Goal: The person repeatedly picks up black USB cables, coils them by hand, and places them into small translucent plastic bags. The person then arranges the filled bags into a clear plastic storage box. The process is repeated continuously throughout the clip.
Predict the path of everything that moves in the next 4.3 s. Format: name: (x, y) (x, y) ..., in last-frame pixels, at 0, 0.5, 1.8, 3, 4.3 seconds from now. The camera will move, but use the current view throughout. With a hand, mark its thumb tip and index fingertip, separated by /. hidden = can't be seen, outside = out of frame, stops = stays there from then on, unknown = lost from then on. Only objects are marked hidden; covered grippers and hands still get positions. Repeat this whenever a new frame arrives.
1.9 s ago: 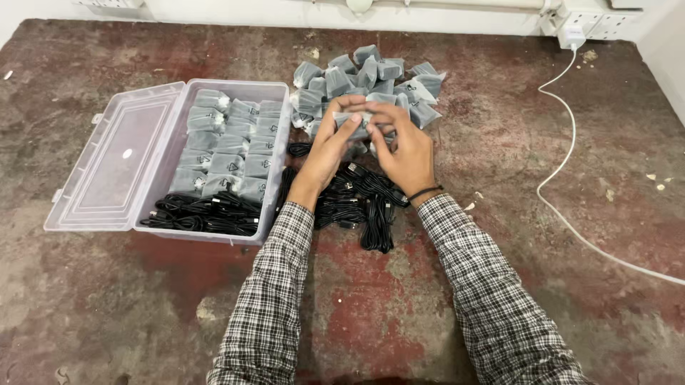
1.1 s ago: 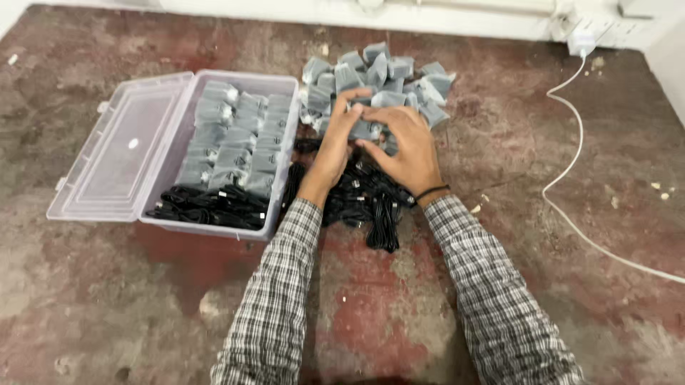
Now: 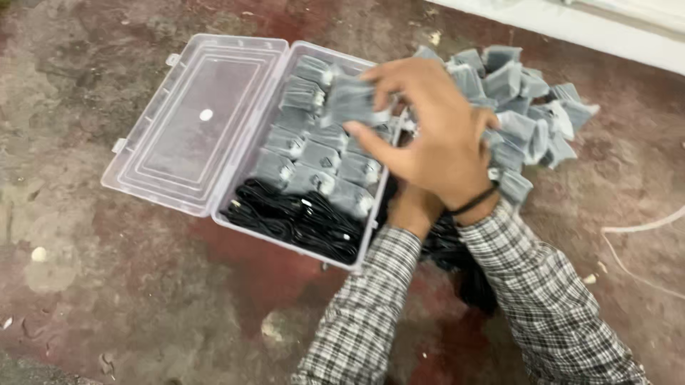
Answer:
black adapter in translucent bag: (353, 102) (299, 105) (302, 126) stops
left hand: (466, 147)/(475, 115) (484, 149)/(491, 133) (499, 154)/(504, 139) (501, 161)/(510, 138) (494, 158)/(498, 127)
right hand: (362, 125)/(389, 110) (289, 121)/(298, 100) (555, 121)/(554, 126) (517, 145)/(538, 120) (549, 133)/(564, 127)

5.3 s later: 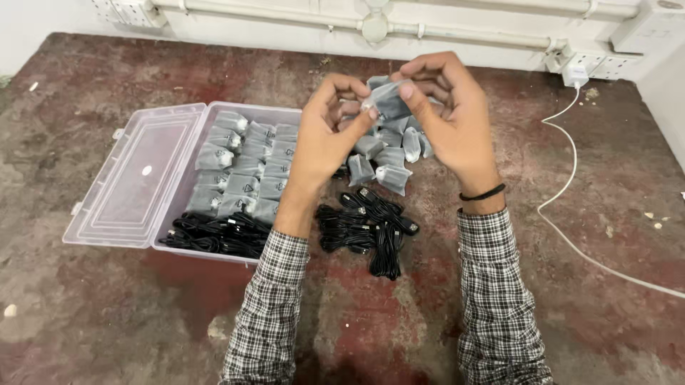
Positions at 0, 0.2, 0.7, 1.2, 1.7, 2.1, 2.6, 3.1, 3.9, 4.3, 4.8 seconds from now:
black adapter in translucent bag: (386, 101) (379, 99) (383, 86) (401, 72) (372, 92) (370, 89) (373, 81) (367, 94) (380, 85) (381, 91) (378, 107)
left hand: (376, 114)/(364, 94) (366, 110)/(352, 91) (367, 100)/(351, 87) (379, 98)/(365, 71) (368, 97)/(361, 71) (359, 88)/(362, 64) (358, 90)/(366, 57) (349, 104)/(363, 67) (364, 92)/(368, 65) (386, 116)/(379, 63) (379, 130)/(375, 82)
right hand: (403, 90)/(407, 71) (388, 112)/(400, 75) (387, 100)/(404, 60) (399, 86)/(422, 53) (370, 120)/(382, 67) (375, 119)/(389, 63) (383, 103)/(404, 52) (392, 89)/(419, 66) (414, 81)/(443, 75) (414, 79)/(435, 81) (392, 109)/(399, 69)

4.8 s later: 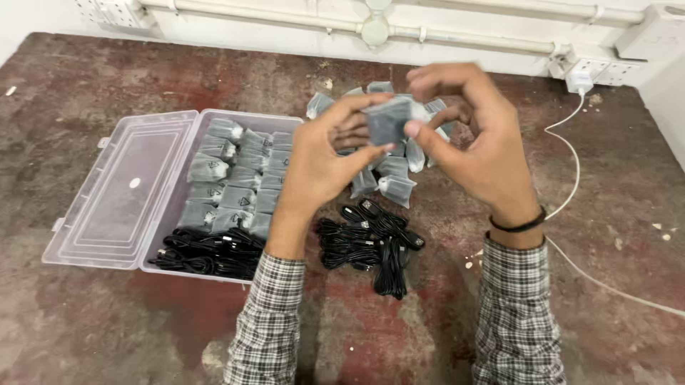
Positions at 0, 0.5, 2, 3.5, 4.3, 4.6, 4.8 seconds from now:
black adapter in translucent bag: (391, 121) (401, 114) (188, 175) (186, 185) (204, 190) stops
left hand: (389, 144)/(385, 93) (375, 135)/(379, 94) (364, 157)/(361, 133) (370, 157)/(370, 136) (384, 168)/(385, 153) (404, 205)/(409, 198) (392, 236)/(404, 221)
right hand: (407, 125)/(415, 82) (399, 136)/(413, 103) (182, 188)/(179, 161) (206, 207)/(201, 186) (417, 152)/(422, 152) stops

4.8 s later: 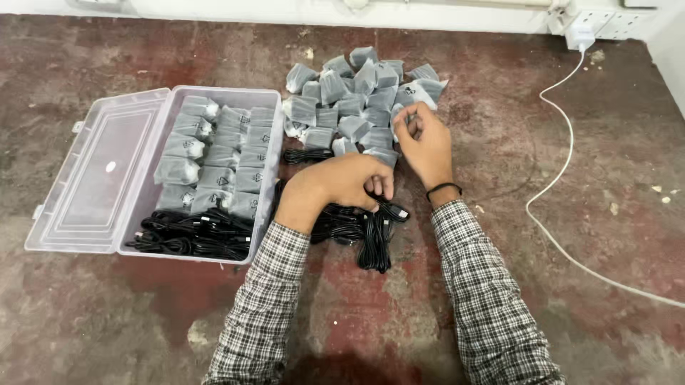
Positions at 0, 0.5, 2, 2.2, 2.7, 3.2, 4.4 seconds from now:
coiled black USB cable: (382, 202) (385, 197) (375, 110) (374, 110) (372, 111) (372, 115) (381, 121)
left hand: (377, 209)/(388, 192) (380, 205)/(388, 192) (367, 118)/(372, 109) (366, 118)/(373, 109) (366, 122)/(369, 115) (364, 115)/(369, 125) (375, 132)/(375, 111)
right hand: (397, 120)/(401, 121) (396, 119)/(401, 120) (381, 119)/(386, 113) (382, 118)/(385, 115) (380, 125)/(385, 114) (376, 124)/(379, 115) (388, 127)/(384, 121)

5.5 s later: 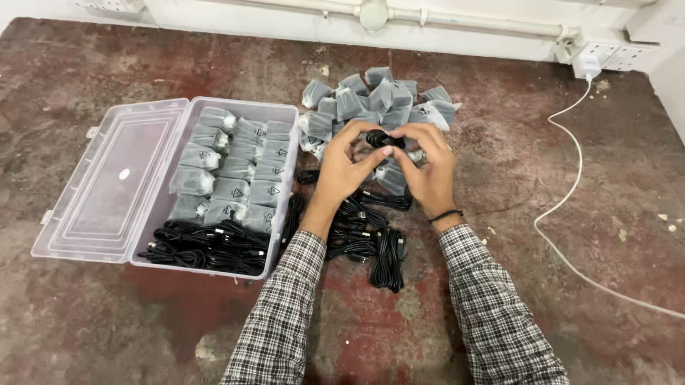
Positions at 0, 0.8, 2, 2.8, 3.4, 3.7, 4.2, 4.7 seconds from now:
coiled black USB cable: (384, 140) (387, 142) (390, 138) (429, 122) (218, 163) (181, 192) (159, 212) (168, 215)
left hand: (389, 149)/(385, 134) (385, 143)/(381, 131) (379, 142)/(375, 136) (352, 135)/(351, 123) (360, 145)/(351, 126) (360, 143)/(351, 122) stops
right hand: (393, 149)/(396, 132) (386, 147)/(393, 137) (385, 149)/(384, 127) (431, 123)/(416, 122) (201, 167)/(196, 145) (177, 200)/(169, 175) (151, 220)/(152, 212) (163, 219)/(164, 213)

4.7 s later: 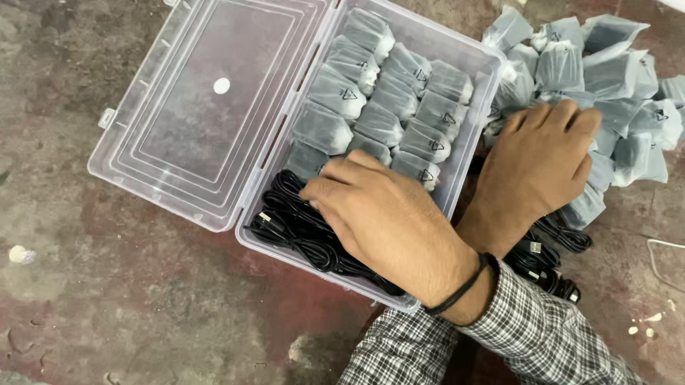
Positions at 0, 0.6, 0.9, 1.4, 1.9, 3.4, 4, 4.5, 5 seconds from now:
coiled black USB cable: (305, 194) (309, 198) (307, 198) (317, 192) (339, 199) (344, 229) stops
black adapter in translucent bag: (634, 157) (634, 157) (634, 157) (634, 157) (634, 157) (633, 156) (643, 151) (641, 130) (612, 126)
left hand: (586, 151)/(592, 115) (588, 155)/(594, 116) (590, 153)/(595, 118) (591, 152)/(594, 125) (595, 153)/(597, 133) (623, 173)/(635, 159) (621, 173)/(633, 160) (626, 170)/(637, 154) (659, 171)/outside
right hand: (313, 211)/(310, 196) (267, 306)/(298, 182) (314, 250)/(291, 184) (289, 264)/(299, 185) (291, 291)/(297, 198) (654, 171)/outside (680, 167)/outside outside (672, 170)/outside

